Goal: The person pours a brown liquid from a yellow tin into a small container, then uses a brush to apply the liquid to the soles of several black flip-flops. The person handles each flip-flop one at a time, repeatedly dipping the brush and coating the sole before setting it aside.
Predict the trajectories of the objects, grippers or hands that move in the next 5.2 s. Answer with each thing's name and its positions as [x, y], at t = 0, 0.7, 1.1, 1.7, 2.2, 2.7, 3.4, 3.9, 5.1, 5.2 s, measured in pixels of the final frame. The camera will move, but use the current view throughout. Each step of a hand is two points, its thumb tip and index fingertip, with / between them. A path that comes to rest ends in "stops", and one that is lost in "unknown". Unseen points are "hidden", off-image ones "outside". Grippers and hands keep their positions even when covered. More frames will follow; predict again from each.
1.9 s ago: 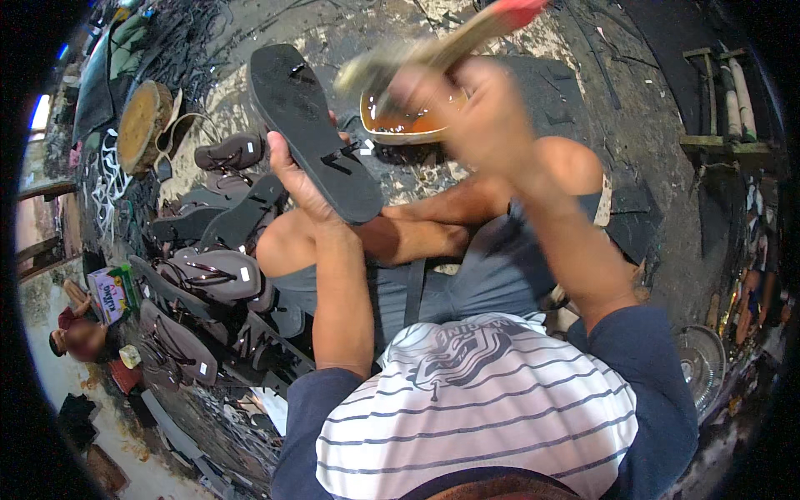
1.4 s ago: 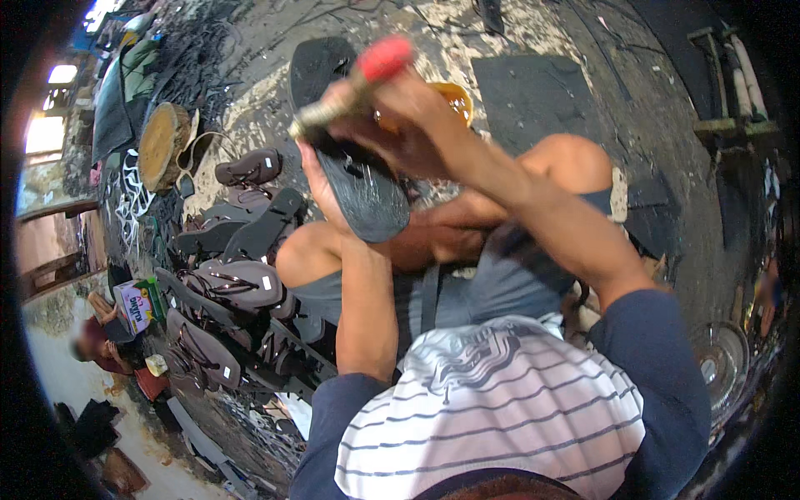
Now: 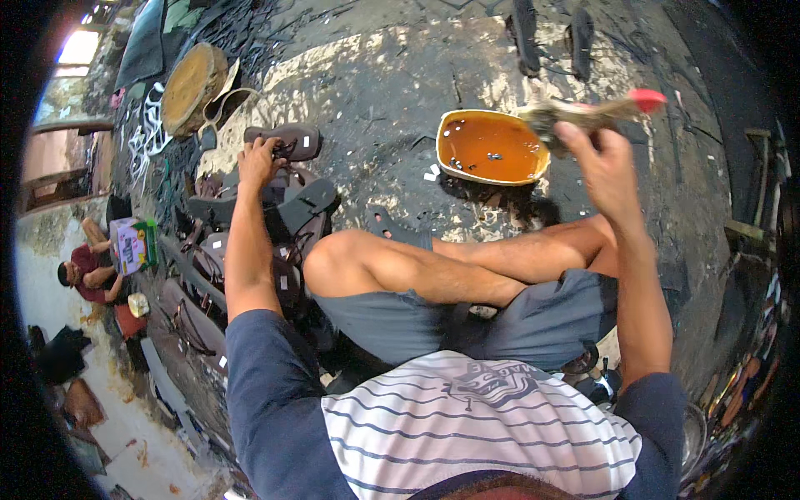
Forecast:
wooden brush with red-tipped handle: [588, 115] [562, 116] [519, 147] [450, 186] [487, 127] [593, 95] [433, 175] [633, 150] [524, 87] [549, 122]
black-soled flip-flop: [282, 142] [324, 266] [398, 267] [424, 273] [441, 323] [394, 195] [413, 169] [470, 12] [500, 31] [500, 31]
black-soled flip-flop: [194, 322] [194, 322] [194, 322] [194, 322] [194, 322] [194, 322] [194, 322] [194, 322] [242, 323] [247, 345]
left hand: [277, 160]/[270, 150] [357, 299]/[301, 238] [308, 244]/[383, 191] [324, 255]/[393, 189] [380, 328]/[440, 291] [336, 180]/[388, 156] [346, 152]/[411, 136] [403, 11]/[423, 26] [201, 379]/[191, 357] [216, 381]/[202, 351]
right hand: [561, 128]/[560, 118] [568, 135]/[572, 123] [474, 187]/[461, 153] [435, 231]/[434, 200] [480, 142]/[489, 133] [585, 103]/[573, 85] [432, 200]/[433, 169] [592, 167]/[605, 124] [515, 109]/[516, 91] [555, 130]/[556, 114]

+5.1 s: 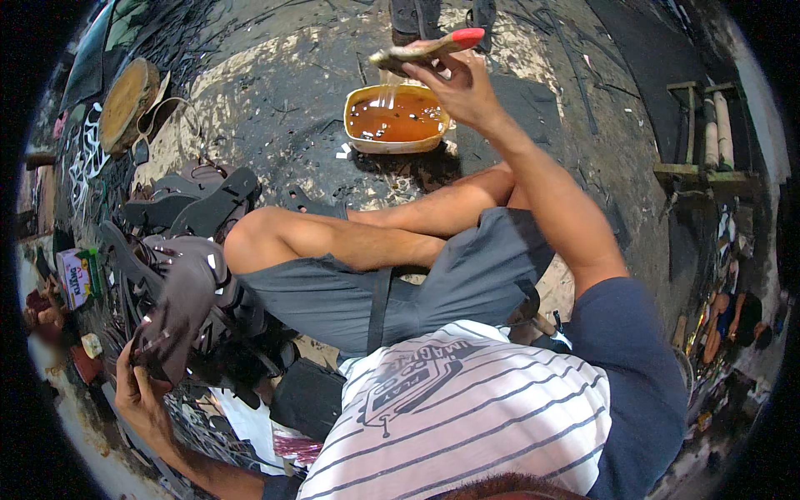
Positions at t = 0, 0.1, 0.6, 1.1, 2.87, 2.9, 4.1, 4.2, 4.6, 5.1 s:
wooden brush with red-tipped handle: [422, 54] [450, 84] [552, 18] [316, 105] [443, 99] [463, 94] [340, 84] [377, 111] [496, 54] [417, 94]
black-soled flip-flop: [178, 312] [183, 335] [264, 255] [308, 216] [310, 214] [303, 200] [319, 66] [326, 49] outside [375, 3]
black-soled flip-flop: hidden hidden hidden [263, 76] [263, 76] [263, 76] [263, 76] [263, 76] [263, 76] [256, 26]
left hand: [138, 365]/[129, 342] [151, 362]/[138, 332] [284, 292]/[253, 246] [225, 192]/[273, 144] [274, 238]/[320, 205] [261, 223]/[311, 186] [264, 94]/[314, 73] [281, 70]/[321, 64] [267, 28]/[232, 39] [210, 55]/[205, 60]
right hand: [415, 74]/[415, 59] [456, 90]/[457, 77] [522, 12]/[519, 11] [283, 151]/[291, 120] [450, 97]/[455, 83] [463, 110]/[468, 97] [326, 117]/[323, 89] [362, 141]/[356, 119] [470, 56]/[465, 56] [413, 111]/[422, 104]

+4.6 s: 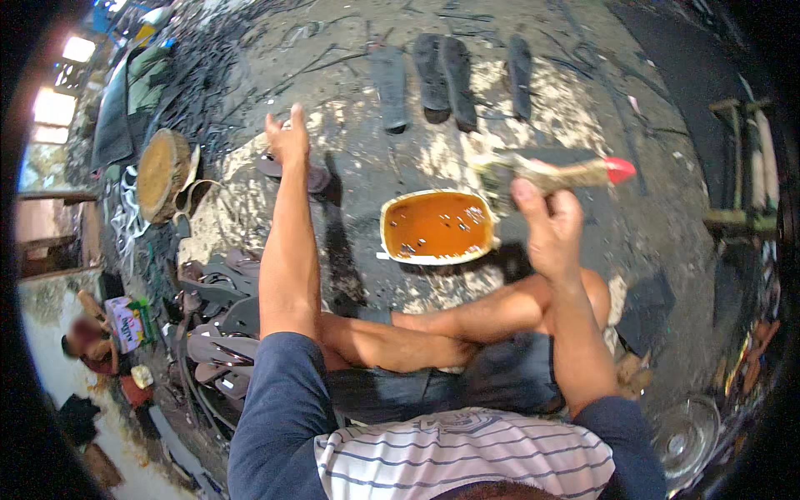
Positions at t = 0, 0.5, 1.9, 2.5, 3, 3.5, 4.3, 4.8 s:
wooden brush with red-tipped handle: [550, 175] [464, 197] [361, 241] [480, 163] [405, 265] [353, 223] [326, 221] [643, 267]
black-soled flip-flop: [390, 87] [407, 105] stops
black-soled flip-flop: [298, 174] [257, 175] [355, 380] [372, 361] [328, 298] [300, 350] [350, 343] [489, 97]
left hand: [299, 105]/[266, 114] [243, 140]/[240, 140] [279, 318]/[324, 275] [327, 367]/[375, 337] [281, 238]/[330, 198] [249, 248]/[289, 202] [290, 239]/[337, 221] [449, 68]/[477, 77]
right hand: [519, 184]/[515, 172] [459, 220]/[470, 206] [354, 276]/[343, 261] [450, 184]/[459, 163] [376, 298]/[382, 267] [336, 263]/[340, 226] [349, 256]/[347, 233] [601, 281]/[614, 235]

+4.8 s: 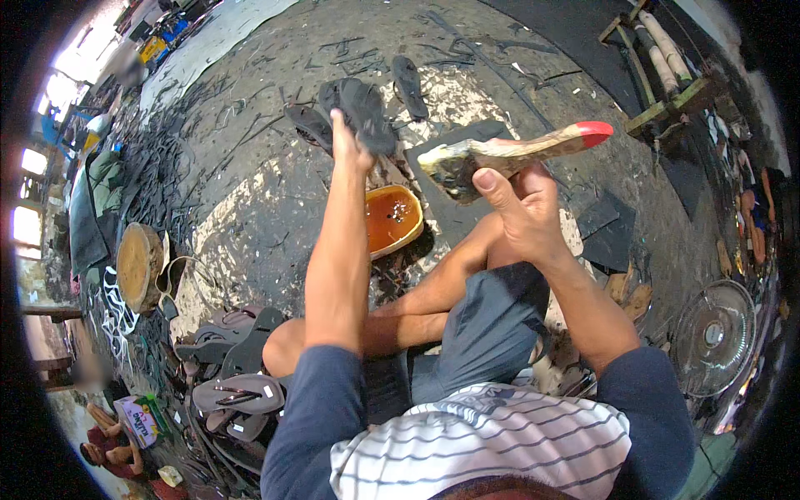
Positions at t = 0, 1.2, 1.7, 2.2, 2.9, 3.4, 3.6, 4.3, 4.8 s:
wooden brush with red-tipped handle: [506, 152] [376, 173] [381, 142] [306, 245] [338, 239] [315, 314] [309, 263] [409, 156] [367, 201]
black-soled flip-flop: [238, 395] [283, 367] [308, 325] [328, 335] [299, 291] [278, 267] [298, 262] [295, 162] [295, 162]
black-soled flip-flop: hidden hidden hidden hidden hidden hidden hidden [228, 406] [219, 378]
left hand: [334, 109]/[360, 108] [302, 380]/[261, 357] [246, 305]/[275, 266] [258, 322]/[284, 275] [253, 295]/[285, 252] [247, 275]/[270, 244] [268, 264]/[296, 237] [211, 247]/[222, 257] [207, 390]/[200, 377]
right hand: [472, 178]/[473, 147] [374, 189]/[369, 175] [348, 178]/[350, 162] [305, 287]/[293, 260] [328, 294]/[325, 268] [320, 334]/[297, 313] [322, 289]/[307, 279] [393, 174]/[397, 170] [367, 219]/[373, 204]

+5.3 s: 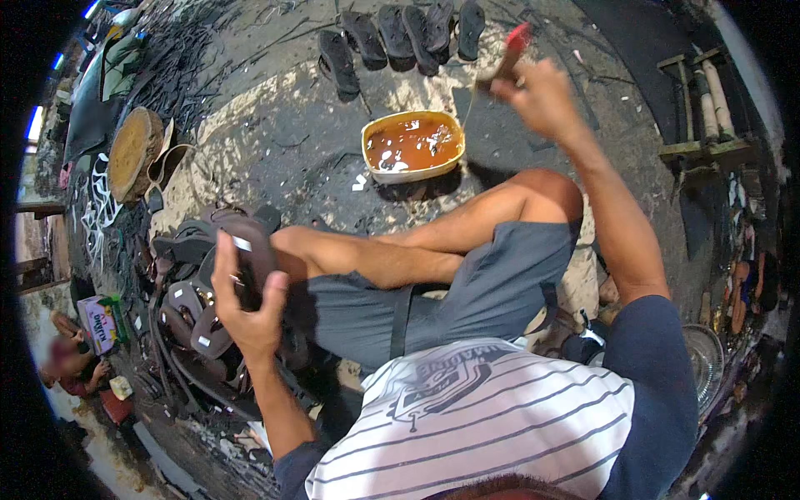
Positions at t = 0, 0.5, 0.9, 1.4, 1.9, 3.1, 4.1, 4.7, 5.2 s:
wooden brush with red-tipped handle: [505, 65] [336, 108] [351, 98] [445, 71] [397, 130] [627, 107] [438, 79] [557, 17] [302, 145]
black-soled flip-flop: [248, 260] [347, 236] [351, 237] [355, 279] [315, 135] [499, 35] [506, 43] stops
black-soled flip-flop: hidden hidden hidden hidden hidden hidden [280, 309] [261, 286] [310, 250]
left hand: [287, 275]/[227, 237] [263, 209]/[308, 164] [271, 215]/[326, 169] [310, 290]/[358, 255] [256, 138]/[304, 97] [454, 19]/[466, 43] [252, 330]/[258, 322] [283, 279]/[227, 270] [237, 248]/[268, 185]
right hand: [499, 85]/[504, 71] [321, 157]/[320, 128] [344, 131]/[349, 105] [425, 88]/[430, 72] [367, 160]/[360, 147] [608, 109]/[603, 96] [431, 103]/[429, 89] [532, 19]/[524, 9] [294, 192]/[288, 160]

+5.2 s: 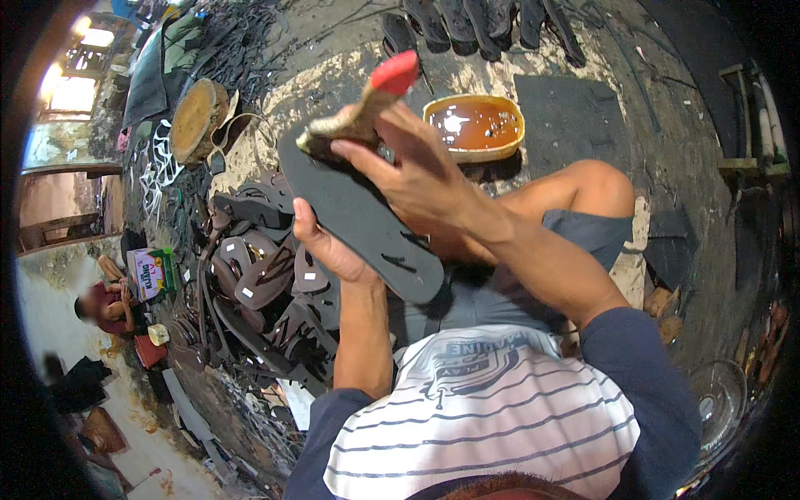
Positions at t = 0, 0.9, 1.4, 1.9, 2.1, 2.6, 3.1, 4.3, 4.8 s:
wooden brush with red-tipped handle: [356, 116] [505, 63] [444, 108] [404, 119] [406, 62] [571, 48] [539, 54] [391, 117] [397, 83]
black-soled flip-flop: [359, 215] [410, 272] [376, 111] [373, 114] [410, 127] [408, 34] stops
left hand: [289, 205]/[324, 152] [359, 275]/[406, 250] [326, 106]/[366, 82] [323, 114]/[383, 86] [355, 112]/[395, 85] [357, 43]/[350, 43] [187, 292]/[179, 300] [311, 189]/[352, 146] [314, 201]/[356, 151]
right hand: [346, 158]/[342, 129] [479, 85]/[482, 73] [418, 136]/[422, 112] [393, 146]/[392, 114] [406, 98]/[413, 69] [544, 71]/[535, 68] [527, 61]/[527, 61] [371, 150]/[375, 119] [391, 124]/[396, 101]

